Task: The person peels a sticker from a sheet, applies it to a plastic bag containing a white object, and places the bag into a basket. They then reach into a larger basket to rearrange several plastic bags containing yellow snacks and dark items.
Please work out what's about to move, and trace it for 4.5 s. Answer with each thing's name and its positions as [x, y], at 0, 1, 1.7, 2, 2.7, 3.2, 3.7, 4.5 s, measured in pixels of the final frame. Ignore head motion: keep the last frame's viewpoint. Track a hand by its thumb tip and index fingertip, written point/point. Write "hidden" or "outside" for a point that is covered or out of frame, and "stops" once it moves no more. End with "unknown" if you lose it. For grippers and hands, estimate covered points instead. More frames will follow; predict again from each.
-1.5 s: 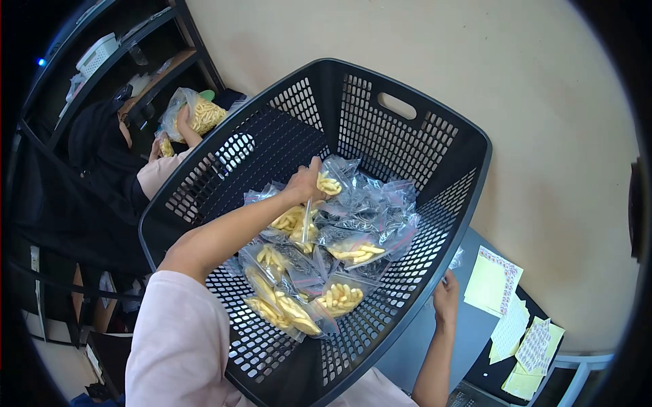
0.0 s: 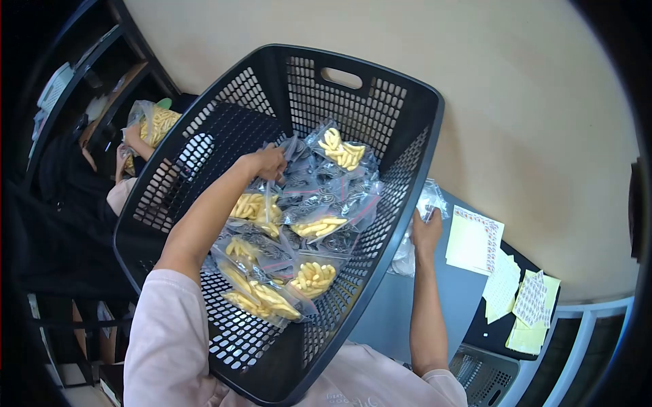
plastic bag with white object: [430, 201] [481, 191] [444, 205] hidden hidden hidden hidden hidden
plastic bag with white object: hidden hidden hidden [369, 153] [371, 167] [467, 149] [468, 228] [434, 251]
small bag of yellow snacks: [319, 226] [319, 226] [330, 228] [293, 228] stops
small bag of yellow snacks: [248, 207] [248, 207] [250, 214] [260, 196] [260, 196] [260, 196] [260, 196] [273, 168]
small bag of yellow snacks: [270, 216] [270, 216] [276, 230] [246, 235] [246, 235] [246, 235] [246, 235] [244, 202]
left hand: [279, 184]/[279, 175] [298, 172]/[278, 176] [317, 192]/[296, 176] [369, 126]/[349, 113] [352, 169]/[367, 158] [429, 163]/[421, 130] [308, 224]/[302, 209] [264, 217]/[278, 192]
right hand: [413, 205]/[426, 211] [492, 194]/[494, 185] [427, 211]/[425, 210] [425, 213]/[421, 211] [443, 218]/[447, 218] [511, 216]/[501, 185] [473, 229]/[482, 224] [434, 253]/[438, 254]

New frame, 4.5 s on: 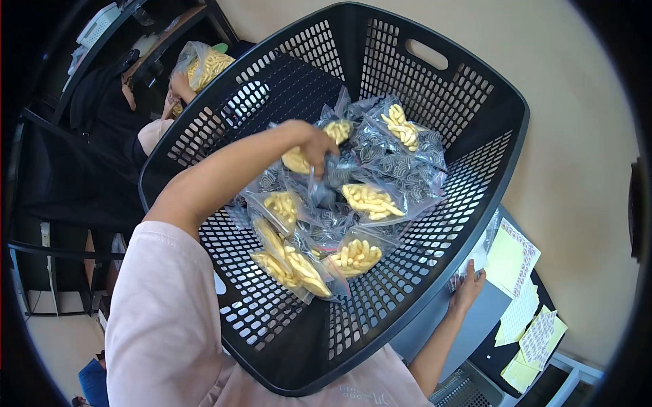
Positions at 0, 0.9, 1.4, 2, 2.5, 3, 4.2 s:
small bag of yellow snacks: [337, 130] [327, 103] [327, 103] hidden hidden hidden hidden
small bag of yellow snacks: [297, 160] [310, 147] [312, 119] [352, 88] stops
small bag of yellow snacks: [308, 273] [308, 273] [308, 273] [308, 273] [308, 273] [308, 273] [288, 202]
left hand: [314, 180]/[333, 156] [281, 209]/[317, 178] [276, 161]/[310, 150] [301, 219]/[325, 187] [288, 228]/[298, 198] [320, 172]/[337, 150] [269, 184]/[275, 167]
right hand: [474, 262]/[476, 263] [476, 264]/[469, 263] [479, 266]/[468, 270] [481, 267]/[478, 266] [443, 331]/[481, 250] [382, 309]/[393, 268] [389, 300]/[400, 277]

